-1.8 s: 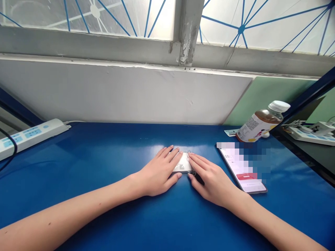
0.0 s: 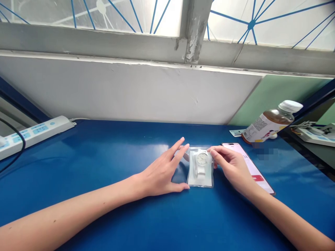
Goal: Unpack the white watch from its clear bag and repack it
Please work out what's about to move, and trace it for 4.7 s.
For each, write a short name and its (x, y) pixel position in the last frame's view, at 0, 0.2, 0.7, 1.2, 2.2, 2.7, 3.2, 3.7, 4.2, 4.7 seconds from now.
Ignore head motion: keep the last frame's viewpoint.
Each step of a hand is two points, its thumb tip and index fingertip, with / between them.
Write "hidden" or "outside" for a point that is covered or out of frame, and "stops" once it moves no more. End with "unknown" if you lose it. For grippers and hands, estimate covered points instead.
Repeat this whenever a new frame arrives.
clear plastic bag with white card: (200, 167) (197, 169) (191, 167) stops
white wristwatch: (202, 162) (198, 161) (191, 159) stops
left hand: (187, 187)/(190, 146) (187, 193)/(192, 150) (190, 186)/(188, 151) stops
right hand: (211, 151)/(208, 155) (207, 153)/(203, 154) (201, 173)/(197, 150) (200, 179)/(196, 150) stops

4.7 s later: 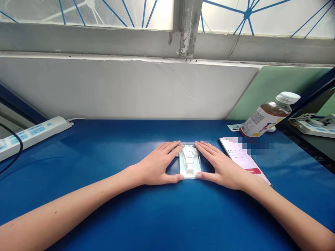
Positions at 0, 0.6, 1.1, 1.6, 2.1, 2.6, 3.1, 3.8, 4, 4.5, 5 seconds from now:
left hand: (183, 179)/(184, 147) (183, 179)/(185, 148) (182, 178)/(185, 147) (182, 177)/(185, 147) (180, 174)/(184, 147) (177, 169)/(184, 149) (182, 172)/(182, 148) stops

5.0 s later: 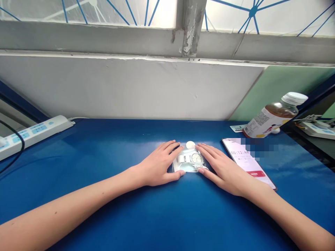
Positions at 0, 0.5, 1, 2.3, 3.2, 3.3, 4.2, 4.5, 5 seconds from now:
clear plastic bag with white card: (189, 160) (189, 160) (189, 160) (188, 160) (191, 160) (192, 160) (191, 174) (193, 173) (190, 171)
white wristwatch: (195, 158) (194, 158) (195, 158) (192, 157) (194, 158) (194, 158) (194, 166) (193, 167) (190, 165)
left hand: (183, 174)/(184, 149) (183, 174)/(184, 149) (184, 175)/(185, 149) (182, 169)/(184, 150) (179, 157)/(185, 156) (179, 158)/(185, 156) (190, 194)/(192, 149) (191, 191)/(200, 158) (188, 190)/(199, 156)
right hand: (199, 169)/(195, 147) (200, 170)/(195, 148) (200, 169)/(195, 148) (207, 167)/(192, 150) (205, 165)/(196, 155) (204, 164)/(197, 153) (210, 173)/(193, 166) (210, 170)/(198, 158) (202, 168)/(197, 150)

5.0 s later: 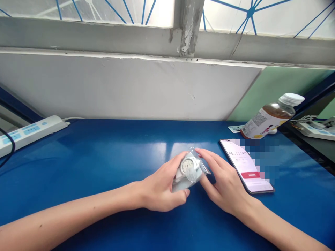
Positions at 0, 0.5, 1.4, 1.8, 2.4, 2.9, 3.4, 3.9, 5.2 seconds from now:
clear plastic bag with white card: (188, 173) (189, 181) (188, 169) (189, 169) (184, 162) (184, 165) (185, 165) (186, 163) (184, 162)
white wristwatch: (188, 167) hidden hidden hidden hidden hidden hidden hidden (199, 162)
left hand: (186, 193)/(198, 158) (188, 166)/(192, 158) (184, 178)/(193, 159) (183, 178)/(191, 159) (182, 169)/(188, 153) (182, 172)/(189, 158) (182, 174)/(188, 157) (182, 172)/(188, 156) (181, 171)/(187, 155)
right hand: (201, 170)/(195, 151) (201, 165)/(197, 158) (201, 166)/(192, 154) (205, 166)/(191, 156) (201, 165)/(192, 154) (198, 169)/(193, 165) (198, 169)/(194, 167) (198, 168)/(194, 163) (205, 169)/(198, 157)

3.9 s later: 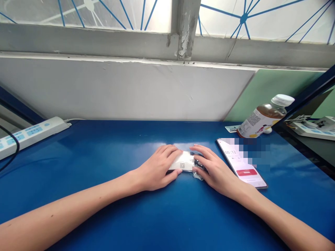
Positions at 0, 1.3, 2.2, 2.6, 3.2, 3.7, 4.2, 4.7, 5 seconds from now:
white wristwatch: hidden (196, 160) (198, 159) (201, 157) (209, 148) (203, 154) (194, 155) (197, 167) (197, 173)
left hand: (180, 170)/(185, 155) (179, 169)/(184, 154) (179, 170)/(184, 155) (178, 169)/(182, 153) (180, 172)/(183, 152) (181, 169)/(181, 144) (180, 164)/(184, 142) (192, 192)/(201, 157) (190, 167)/(200, 151)
right hand: (195, 167)/(192, 162) (201, 168)/(195, 156) (200, 167)/(193, 157) (205, 161)/(197, 155) (218, 151)/(205, 142) (213, 156)/(198, 147) (203, 161)/(197, 148) (201, 163)/(190, 153) (196, 165)/(189, 153)

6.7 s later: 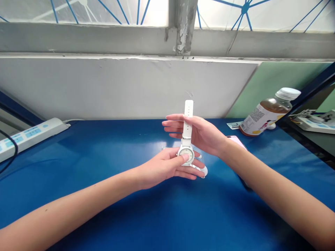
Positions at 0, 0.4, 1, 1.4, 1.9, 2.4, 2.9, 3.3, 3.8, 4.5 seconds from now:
white wristwatch: (186, 155) (185, 156) (181, 154) (177, 150) (170, 140) (176, 141) (185, 110) (179, 118) (182, 121) (184, 127)
left hand: (195, 154)/(202, 159) (190, 155)/(201, 158) (187, 151)/(195, 153) (185, 145)/(191, 149) (183, 142)/(183, 150) (173, 132)/(177, 144) (175, 134)/(182, 136) (189, 149)/(191, 149) (186, 151)/(187, 155) (195, 160)/(199, 158)
right hand: (182, 117)/(167, 119) (184, 116)/(168, 118) (180, 120)/(167, 123) (187, 114)/(190, 134) (180, 137)/(174, 136) (176, 151)/(164, 135) (184, 110)/(181, 120) (174, 124)/(172, 124) (177, 124)/(171, 121) (180, 122)/(172, 118)

